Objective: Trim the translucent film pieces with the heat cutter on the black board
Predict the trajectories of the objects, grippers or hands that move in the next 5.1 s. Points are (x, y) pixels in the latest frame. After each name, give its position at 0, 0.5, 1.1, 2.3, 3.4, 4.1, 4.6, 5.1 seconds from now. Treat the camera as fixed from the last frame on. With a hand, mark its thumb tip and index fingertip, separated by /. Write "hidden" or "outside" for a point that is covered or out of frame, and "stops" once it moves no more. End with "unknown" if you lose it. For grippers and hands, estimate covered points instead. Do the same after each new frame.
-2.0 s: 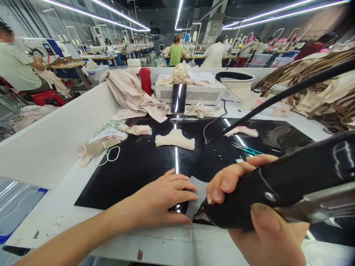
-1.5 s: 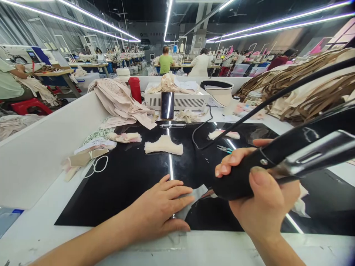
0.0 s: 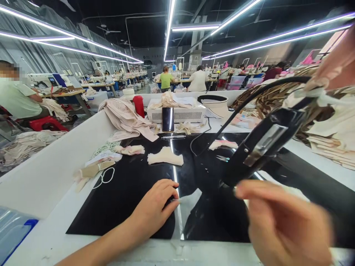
translucent film piece: (186, 208) (174, 199) (168, 155) hidden hidden hidden hidden hidden
translucent film piece: hidden hidden hidden hidden (294, 168) (290, 175) (283, 236) (207, 219)
left hand: (176, 202)/(177, 204) (173, 188)/(172, 187) (166, 151)/(166, 141) (195, 187)/(203, 187) (240, 227)/(238, 219) (238, 218)/(232, 193) (238, 198)/(244, 210) (203, 203)/(196, 206)
right hand: (222, 199)/(219, 180) (181, 185)/(184, 193) (173, 152)/(173, 156) (253, 214)/(248, 210) (319, 166)/(298, 169) outside/(344, 175) (303, 208)/(286, 225) (224, 216)/(215, 216)

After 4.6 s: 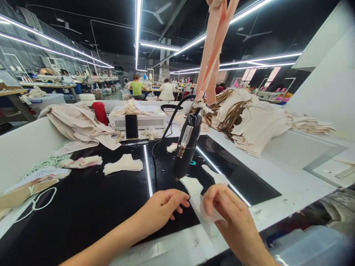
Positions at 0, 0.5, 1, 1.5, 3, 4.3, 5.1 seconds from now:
translucent film piece: (207, 214) (160, 219) (148, 215) (138, 217) (143, 211) (146, 208) (147, 207)
translucent film piece: hidden hidden hidden hidden hidden (246, 177) (218, 224)
left hand: (185, 193)/(192, 202) (157, 205)/(152, 209) (143, 198)/(139, 202) (143, 201)/(143, 202) (135, 205)/(141, 201) (136, 208)/(141, 202) (140, 210)/(147, 208)
right hand: (217, 190)/(211, 205) (173, 212)/(170, 214) (158, 218)/(162, 224) (157, 210)/(149, 206) (199, 192)/(197, 195) (248, 162)/(249, 168) (206, 196)/(203, 205)

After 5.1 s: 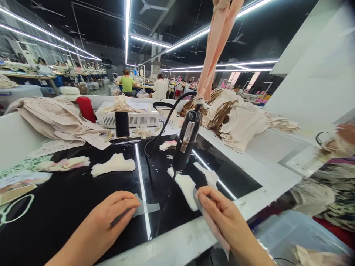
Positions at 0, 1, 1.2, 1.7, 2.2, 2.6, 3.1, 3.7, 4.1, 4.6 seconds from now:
translucent film piece: (140, 208) (132, 212) (132, 212) (132, 212) (132, 212) (132, 212) (132, 212) (138, 211) stops
translucent film piece: (210, 218) (140, 208) (140, 208) (134, 217) (140, 221) (138, 216) (140, 209) stops
left hand: (133, 211)/(140, 208) (133, 196)/(121, 213) (132, 192)/(119, 212) (128, 191)/(123, 205) (127, 216)/(128, 225) (137, 202)/(136, 202) (139, 205)/(137, 212) (136, 209)/(131, 218) (136, 211)/(132, 222) (132, 210)/(129, 222)
right hand: (198, 192)/(195, 201) (165, 209)/(172, 229) (166, 208)/(176, 231) unknown

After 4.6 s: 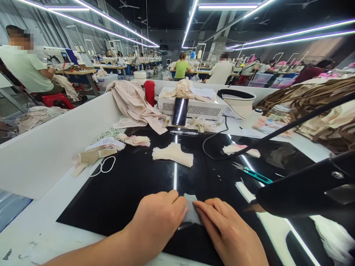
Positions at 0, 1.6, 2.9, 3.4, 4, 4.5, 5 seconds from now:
black handheld heat cutter: (322, 186) (353, 176) (323, 165) (302, 165) hidden hidden hidden
translucent film piece: (191, 211) (206, 231) stops
translucent film piece: (191, 208) (205, 230) (204, 229) (205, 230) (204, 228) stops
left hand: (181, 204)/(178, 214) (207, 240)/(201, 223) (205, 244)/(196, 225) (205, 244)/(196, 225) (206, 249)/(203, 227) (205, 250)/(201, 228) (203, 251)/(200, 231)
right hand: (202, 213)/(194, 205) (327, 184)/(308, 148) (243, 178)/(247, 157) (234, 175)/(239, 159) (270, 199)/(279, 167) (348, 259)/(342, 205) (331, 246)/(334, 206)

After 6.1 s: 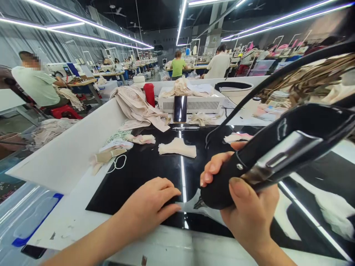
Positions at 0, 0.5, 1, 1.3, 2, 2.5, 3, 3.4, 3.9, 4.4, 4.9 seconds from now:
black handheld heat cutter: (280, 151) (258, 154) (232, 149) (229, 150) (269, 157) (284, 154) (264, 150) (254, 148) (256, 158) (250, 165) (294, 141)
translucent film piece: (199, 205) (198, 205) (191, 205) (189, 205) (201, 204) (202, 213) (200, 208) (200, 207) (196, 210) (190, 213) (194, 199)
translucent film piece: (199, 205) (198, 205) (191, 205) (189, 205) (201, 204) (202, 213) (200, 208) (200, 207) (196, 210) (190, 213) (194, 199)
left hand: (178, 205)/(181, 196) (176, 204)/(178, 205) (178, 207)/(181, 200) (169, 198)/(180, 197) (168, 206)/(183, 209) (189, 219)/(203, 201) (189, 228)/(201, 195) (191, 232)/(203, 195) (190, 232)/(204, 191) (189, 232)/(202, 197) (172, 185)/(178, 193)
right hand: (226, 174)/(234, 150) (221, 170)/(229, 149) (196, 169)/(204, 147) (196, 168)/(204, 148) (236, 176)/(239, 148) (237, 173)/(243, 147) (227, 169)/(235, 144) (218, 163)/(227, 143) (219, 174)/(225, 153) (211, 183)/(216, 156) (242, 154)/(253, 137)

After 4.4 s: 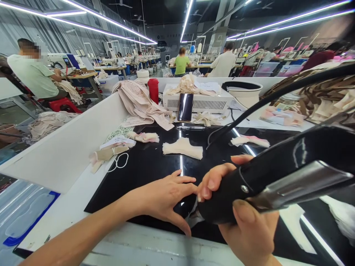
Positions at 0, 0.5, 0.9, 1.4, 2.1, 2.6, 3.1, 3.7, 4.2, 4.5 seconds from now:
black handheld heat cutter: (283, 176) (338, 149) (329, 155) (317, 161) (327, 194) (328, 205) outside (327, 163) (335, 162) (318, 164)
translucent film piece: (194, 217) (198, 203) (198, 203) (198, 205) (200, 204) (201, 205) (211, 196) (207, 195) (206, 196) (203, 198)
translucent film piece: (194, 217) (198, 203) (198, 203) (198, 205) (200, 204) (201, 205) (211, 196) (207, 195) (206, 196) (203, 198)
left hand: (193, 238)/(207, 201) (175, 187)/(182, 196) (201, 220)/(204, 194) (207, 247)/(203, 198) (209, 245)/(208, 198) (212, 248)/(208, 196) (207, 230)/(209, 211) (207, 235)/(213, 213) (197, 215)/(211, 210) (197, 222)/(211, 211)
right hand: (232, 193)/(235, 161) (268, 161)/(278, 142) (262, 176)/(268, 152) (254, 173)/(263, 155) (291, 200)/(278, 168) (275, 207)/(275, 178) (295, 171)/(313, 153) (260, 174)/(268, 155) (268, 171)/(276, 152) (256, 177)/(264, 158)

